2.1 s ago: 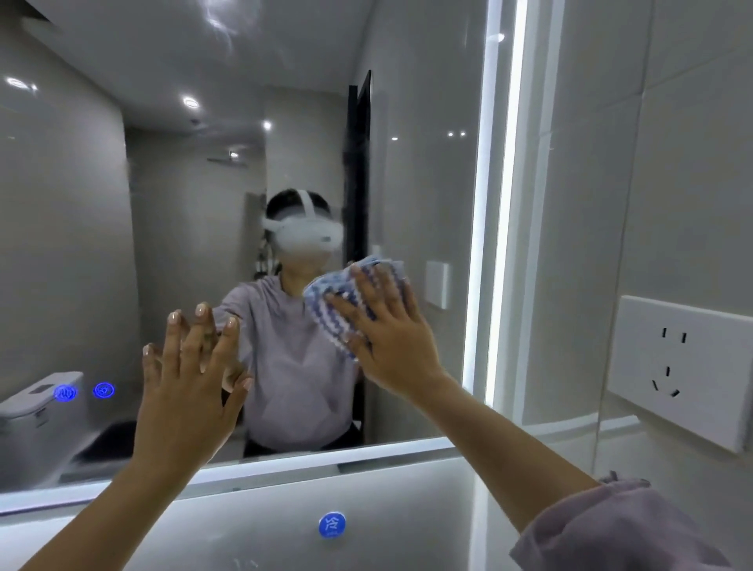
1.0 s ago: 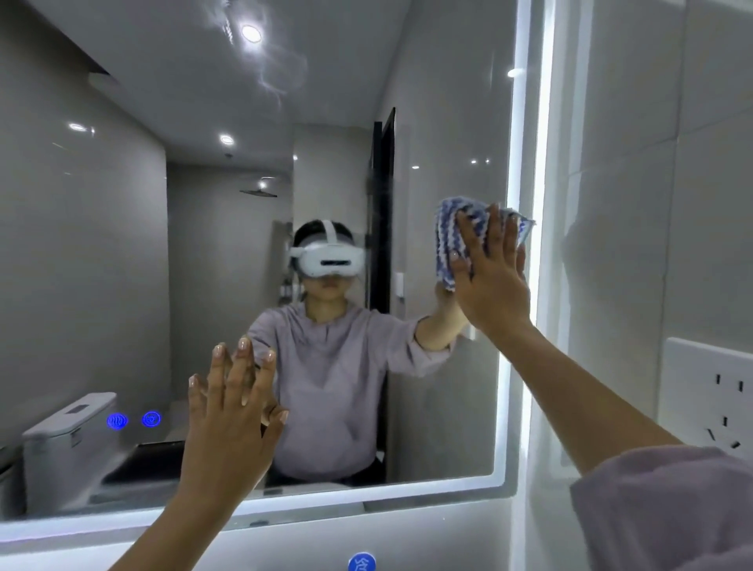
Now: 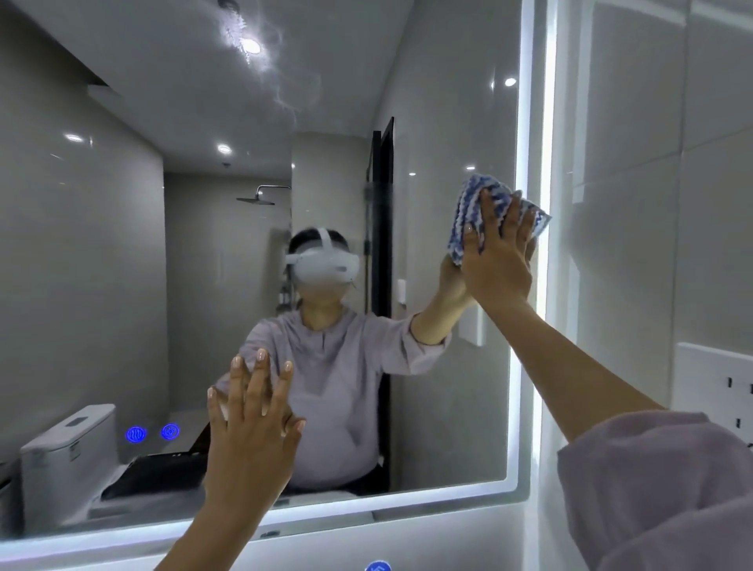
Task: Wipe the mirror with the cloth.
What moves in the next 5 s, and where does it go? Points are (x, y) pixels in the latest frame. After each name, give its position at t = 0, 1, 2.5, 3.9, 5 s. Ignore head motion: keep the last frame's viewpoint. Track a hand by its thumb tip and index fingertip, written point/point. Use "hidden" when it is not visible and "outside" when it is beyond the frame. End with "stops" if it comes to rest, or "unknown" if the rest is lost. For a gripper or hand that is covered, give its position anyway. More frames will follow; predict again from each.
blue and white striped cloth: (494, 217) (398, 198) (283, 159) (263, 112) (226, 75)
left hand: (300, 422)/(283, 373) (298, 421)/(282, 367) (261, 273)/(213, 219) (253, 280)/(218, 234) (252, 279)/(221, 233)
right hand: (471, 229)/(494, 196) (384, 219)/(389, 174) (263, 193)/(263, 134) (249, 137)/(242, 81) (205, 96)/(196, 41)

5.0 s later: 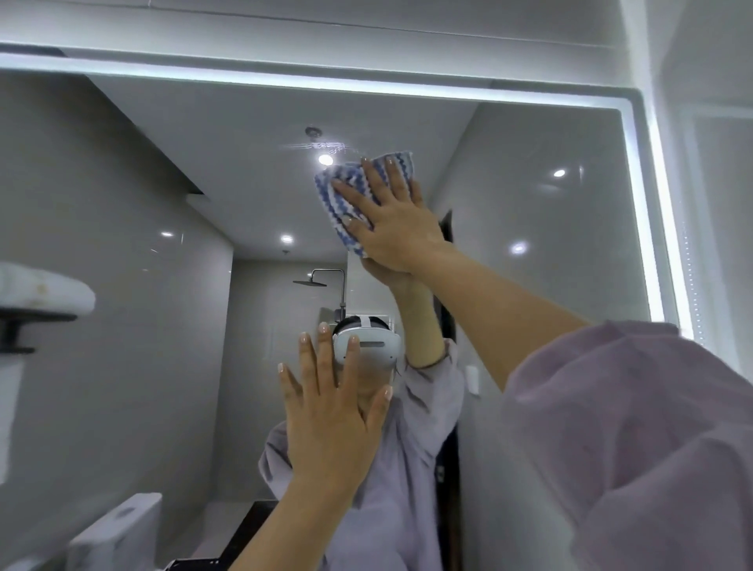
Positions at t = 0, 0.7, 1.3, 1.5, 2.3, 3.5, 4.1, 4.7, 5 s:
blue and white striped cloth: (364, 198) (503, 169) (288, 174) (275, 180) (266, 162) (380, 288) (310, 359) (450, 380) (449, 392)
left hand: (386, 389)/(349, 338) (368, 367)/(348, 326) (227, 337)/(197, 291) (225, 331)/(201, 295) (224, 337)/(204, 299) (225, 335)/(197, 289) (228, 333)/(201, 288) (230, 334)/(204, 291) (210, 350)/(194, 291)
right hand: (346, 216)/(342, 173) (474, 171)/(496, 141) (257, 191)/(268, 145) (254, 197)/(255, 152) (231, 174)/(242, 128) (370, 309)/(374, 261) (277, 386)/(287, 332) (431, 402)/(441, 353) (446, 374)/(439, 360)

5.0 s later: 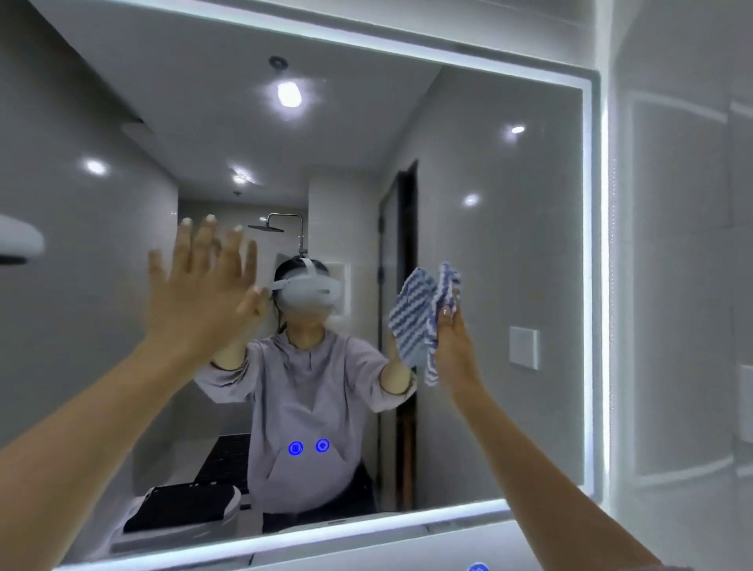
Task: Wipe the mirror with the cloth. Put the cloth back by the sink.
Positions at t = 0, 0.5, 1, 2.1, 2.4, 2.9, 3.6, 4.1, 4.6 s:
blue and white striped cloth: (444, 318) (414, 535) outside outside outside outside outside outside outside
left hand: (256, 287)/(236, 236) (373, 523)/(384, 546) outside outside outside outside outside outside outside
right hand: (444, 304)/(434, 295) (474, 490)/(389, 483) outside outside outside outside outside outside outside

